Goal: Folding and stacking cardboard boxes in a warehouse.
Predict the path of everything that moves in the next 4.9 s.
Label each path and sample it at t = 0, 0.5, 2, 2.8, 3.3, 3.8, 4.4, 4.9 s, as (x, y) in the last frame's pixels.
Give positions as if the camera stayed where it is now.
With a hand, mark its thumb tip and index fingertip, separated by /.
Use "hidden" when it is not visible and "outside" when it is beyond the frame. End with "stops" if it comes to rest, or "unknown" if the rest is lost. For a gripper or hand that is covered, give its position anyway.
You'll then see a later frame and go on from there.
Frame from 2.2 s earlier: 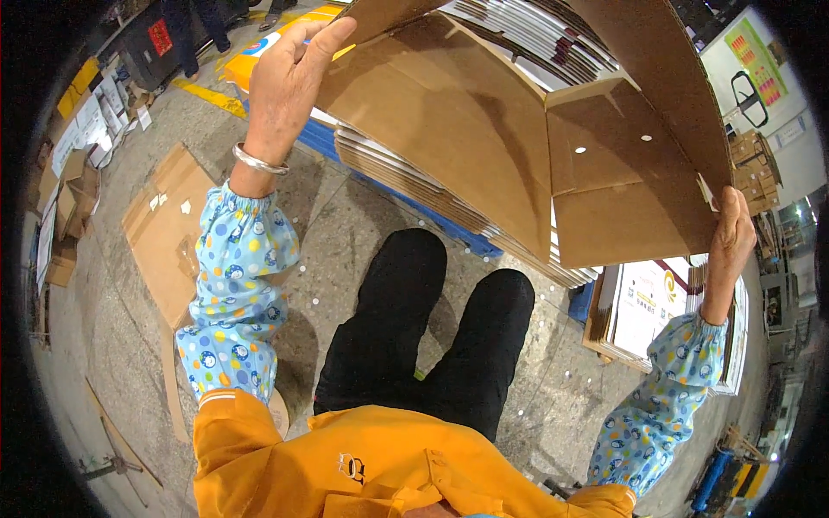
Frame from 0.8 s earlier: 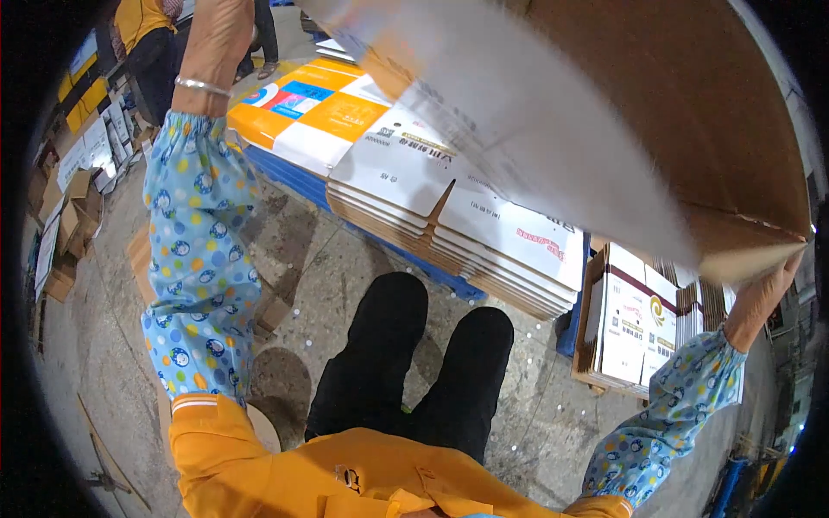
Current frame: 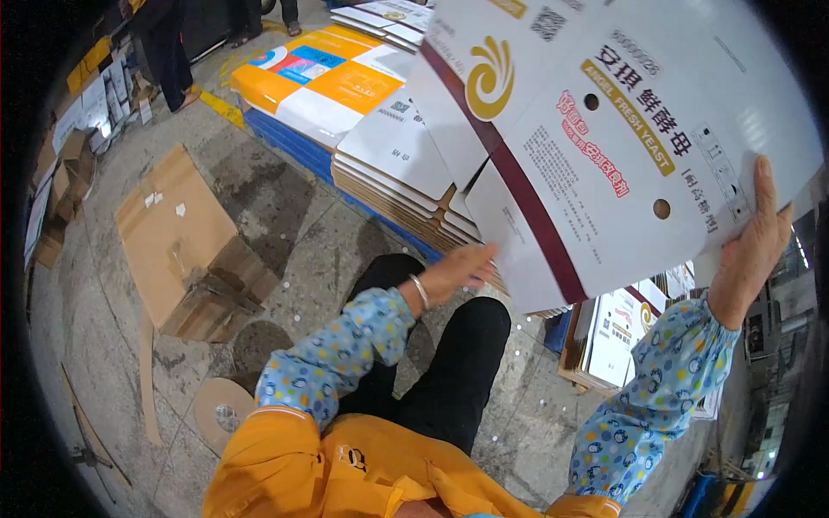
white printed yeast carton: (596, 129) (533, 118) (316, 87) stops
white printed yeast carton: (408, 149) (408, 149) (408, 149) (473, 157) (473, 188) (471, 186) (474, 183) (476, 181)
left hand: (490, 243)/(491, 257) (405, 222)/(423, 219) (314, 210)/(312, 206) (356, 168)/(344, 149) (335, 246)/(332, 184) (342, 249)/(325, 178) (345, 238)/(321, 180) (348, 236)/(320, 177)
right hand: (758, 169)/(761, 164) (721, 195)/(724, 190) (513, 238)/(517, 226) (584, 293)/(594, 287) (556, 334)/(588, 316) (541, 338)/(585, 311) (542, 336)/(584, 313) (550, 333)/(593, 312)

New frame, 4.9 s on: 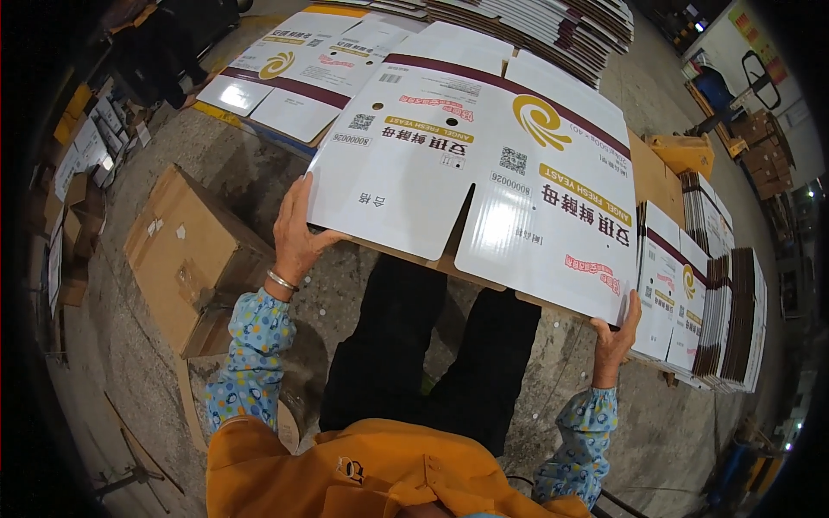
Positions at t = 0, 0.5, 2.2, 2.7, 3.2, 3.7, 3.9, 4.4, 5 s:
white printed yeast carton: (486, 158) (497, 144) (565, 144) (566, 155) (578, 159) (648, 146) (642, 95) (636, 118) (606, 104)
left hand: (351, 235)/(310, 175) (343, 204)/(299, 153) outside/(321, 17) (282, 38)/(300, 53) (265, 17)/(294, 29) unknown
right hand: (588, 320)/(635, 292) (637, 299)/(674, 274) (770, 224)/(768, 210) (765, 237)/(765, 230) (775, 236)/(771, 229) unknown

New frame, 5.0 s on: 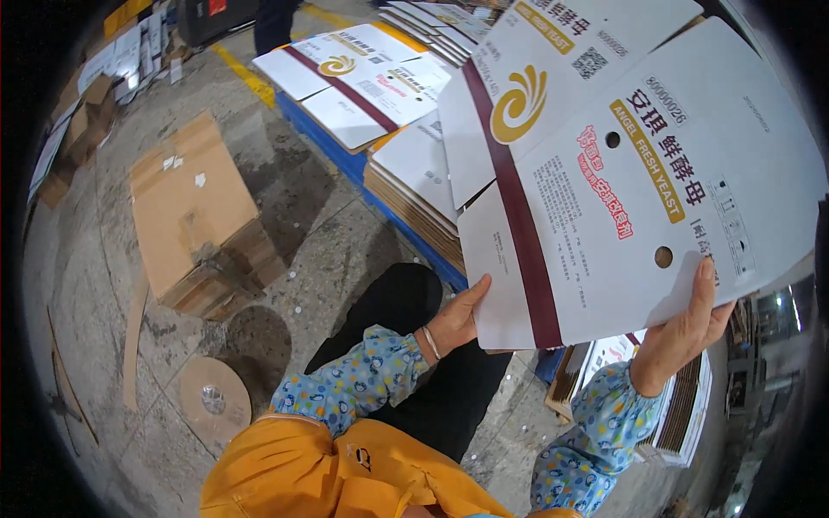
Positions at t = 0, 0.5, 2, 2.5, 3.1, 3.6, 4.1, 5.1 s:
white printed yeast carton: (596, 162) (468, 31) (369, 82) stops
white printed yeast carton: (421, 162) (421, 162) (421, 162) (518, 200) (506, 224) (510, 219) (513, 217) (550, 232)
left hand: (488, 275)/(510, 276) (355, 99)/(365, 98) (390, 159)/(386, 148) (393, 183)/(385, 161) (367, 248)/(366, 186) (375, 248)/(364, 181) (382, 245)/(364, 180) (455, 142)/(442, 118)
right hand: (711, 264)/(719, 251) (599, 183)/(593, 177) (561, 305)/(565, 302) (579, 336)/(588, 332) (537, 371)/(576, 355) (538, 368)/(585, 355) (550, 366)/(596, 356) (649, 310)/(655, 304)

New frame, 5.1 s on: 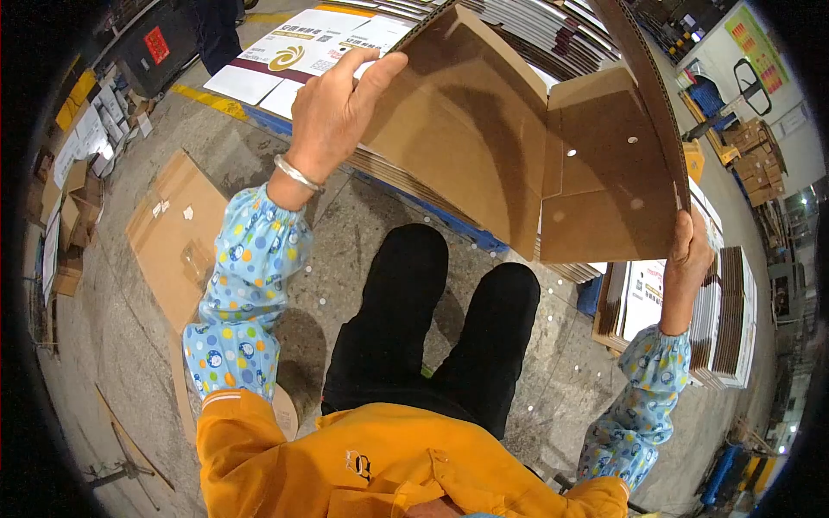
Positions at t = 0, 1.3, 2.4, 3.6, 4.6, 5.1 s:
white printed yeast carton: (531, 129) (553, 116) (608, 85) (573, 74) (334, 17) (328, 70)
left hand: (394, 68)/(379, 54) outside/(384, 3) outside (485, 216)/(498, 230) (297, 80)/(280, 80) (312, 113)/(285, 123)
right hand: (680, 209)/(684, 203) (724, 173)/(724, 160) (814, 215)/(802, 197) (615, 206)/(614, 196) (524, 194)/(521, 194) (546, 228)/(548, 226)

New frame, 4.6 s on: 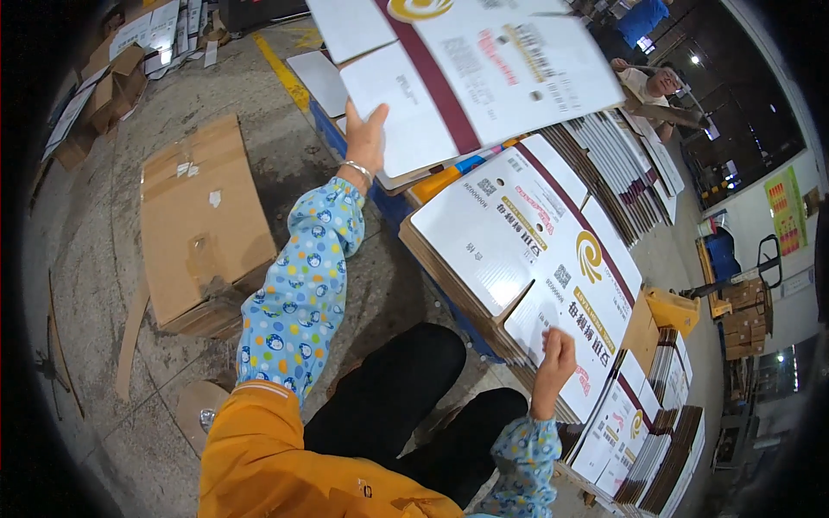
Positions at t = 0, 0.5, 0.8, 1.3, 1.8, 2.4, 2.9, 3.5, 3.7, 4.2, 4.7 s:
white printed yeast carton: (453, 58) (412, 106) (408, 102) (420, 107) stops
white printed yeast carton: (538, 253) (538, 253) (538, 253) (538, 253) (577, 322) (580, 325) (603, 312) (613, 311) (621, 322) (620, 335) (628, 306)
left hand: (388, 108)/(368, 96) (378, 144)/(346, 138) (371, 160)/(351, 151) (432, 222)/(427, 202) (395, 294)/(399, 237) (406, 303)/(407, 233) (405, 312)/(407, 237) (411, 312)/(403, 238) (415, 311)/(403, 239) (539, 223)/(521, 188) (621, 161)/(570, 159)
right hand: (556, 335)/(551, 332) (556, 365)/(558, 363) (555, 370)/(558, 367) (584, 396)/(591, 394) (560, 429)/(582, 423) (541, 430)/(585, 418) (543, 436)/(588, 423) (548, 440)/(595, 428) (560, 440)/(605, 428) (663, 405)/(675, 393) (715, 377)/(709, 374)

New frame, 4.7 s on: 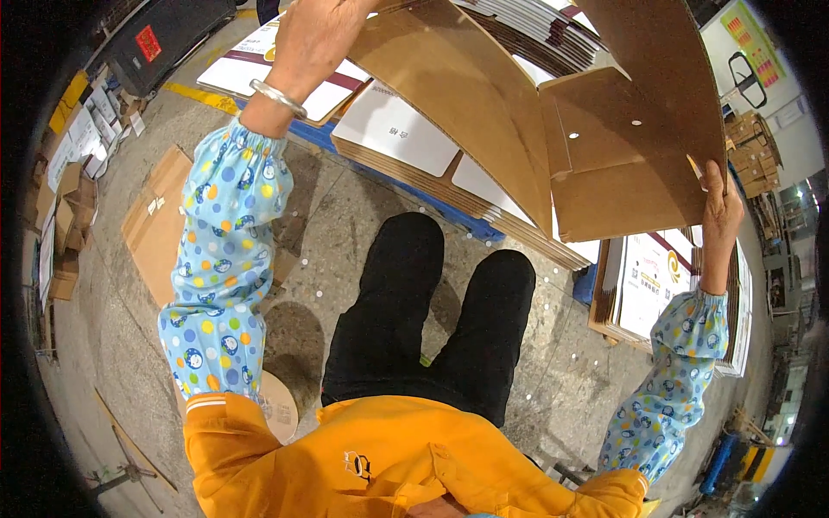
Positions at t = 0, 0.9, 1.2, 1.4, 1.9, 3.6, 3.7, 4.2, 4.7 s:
white printed yeast carton: (544, 97) (626, 128) (603, 85) (597, 82) (608, 86) (328, 41) (337, 44) stops
white printed yeast carton: (421, 140) (421, 140) (421, 140) (421, 140) (421, 140) (421, 140) (421, 140) (421, 140) (546, 150)
right hand: (713, 163)/(709, 169) (800, 208)/(784, 191) unknown

